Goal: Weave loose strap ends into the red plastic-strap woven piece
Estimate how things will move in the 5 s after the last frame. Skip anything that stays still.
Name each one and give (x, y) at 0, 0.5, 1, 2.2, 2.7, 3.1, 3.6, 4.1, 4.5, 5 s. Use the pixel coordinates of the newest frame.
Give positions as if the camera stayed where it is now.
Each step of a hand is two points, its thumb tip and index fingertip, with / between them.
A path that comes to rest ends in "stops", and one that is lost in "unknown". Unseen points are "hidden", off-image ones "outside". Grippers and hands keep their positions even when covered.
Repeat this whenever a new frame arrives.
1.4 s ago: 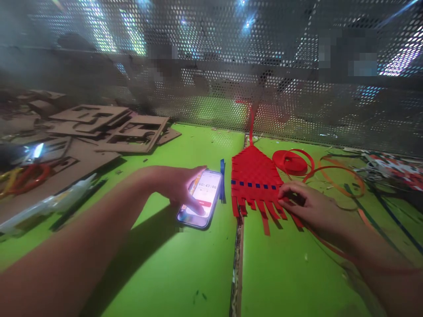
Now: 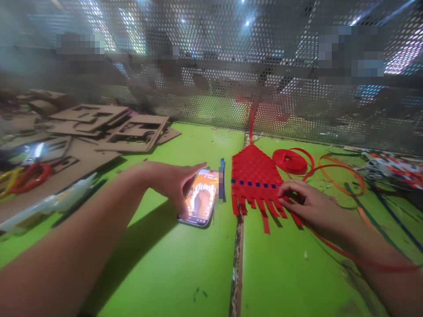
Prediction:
left hand: (188, 220)/(203, 164) (195, 218)/(206, 164) (188, 215)/(203, 163) (192, 218)/(206, 163) (185, 227)/(207, 163) (196, 222)/(204, 159) (282, 245)/(264, 209) (287, 245)/(262, 203) (282, 241)/(261, 204) (281, 240)/(261, 204)

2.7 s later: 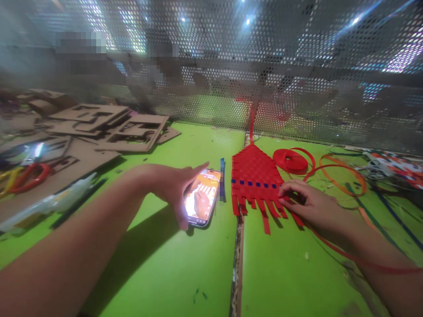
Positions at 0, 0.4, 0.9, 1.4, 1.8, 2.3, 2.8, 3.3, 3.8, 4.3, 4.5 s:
long red plastic strap: (330, 246) (329, 245) (330, 245) (330, 247) (329, 245) (327, 248) (326, 247) (319, 254) (322, 247) stops
left hand: (185, 227)/(207, 162) (196, 222)/(204, 159) (282, 245)/(264, 209) (287, 246)/(262, 203) (283, 241)/(262, 204) stops

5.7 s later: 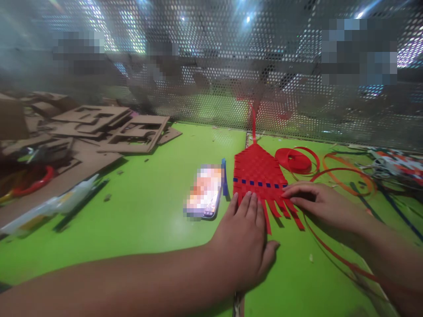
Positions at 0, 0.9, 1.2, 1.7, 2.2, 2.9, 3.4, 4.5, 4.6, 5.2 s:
right hand: (287, 199)/(282, 197) (285, 200)/(281, 197) (286, 200)/(281, 197) (285, 201)/(280, 198) (288, 205)/(281, 198) (288, 200)/(282, 198) (287, 200)/(280, 197) (285, 197)/(280, 198) (285, 197)/(281, 197) (285, 209)/(279, 199)

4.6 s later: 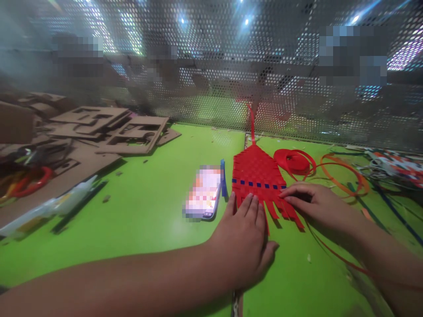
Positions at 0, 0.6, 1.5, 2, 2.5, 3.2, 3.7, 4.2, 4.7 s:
long red plastic strap: (327, 248) (327, 249) (327, 250) (327, 251) (326, 251) (322, 261) (319, 257) (328, 249) (329, 254)
right hand: (283, 197)/(279, 198) (283, 209)/(277, 199) (283, 210)/(275, 199) (284, 207)/(278, 205) (281, 196)/(279, 197) (285, 201)/(277, 200) (280, 197)/(278, 200) (278, 196)/(279, 196) (284, 200)/(277, 203)

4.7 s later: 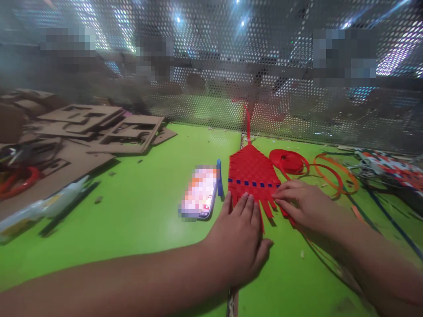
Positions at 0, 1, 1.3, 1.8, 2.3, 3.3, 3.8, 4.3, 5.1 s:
long red plastic strap: (321, 250) (318, 262) (318, 263) (318, 263) (317, 257) (317, 253) (312, 256) stops
right hand: (279, 199)/(273, 202) (286, 213)/(275, 208) (284, 209)/(275, 210) (271, 216)/(278, 211) (273, 209)/(279, 210) (272, 199)/(271, 203) (269, 194)/(273, 198) (274, 198)/(266, 198) (271, 196)/(268, 198)

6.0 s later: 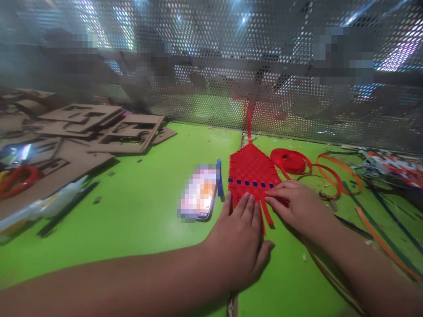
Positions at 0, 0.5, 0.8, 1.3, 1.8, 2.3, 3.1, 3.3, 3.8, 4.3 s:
right hand: (269, 197)/(265, 198) (267, 197)/(266, 199) (267, 196)/(265, 199) (273, 202)/(263, 201) (276, 204)/(263, 201) (279, 208)/(261, 201) (284, 205)/(263, 198) (282, 204)/(263, 197) (284, 202)/(267, 194) (281, 196)/(272, 190)

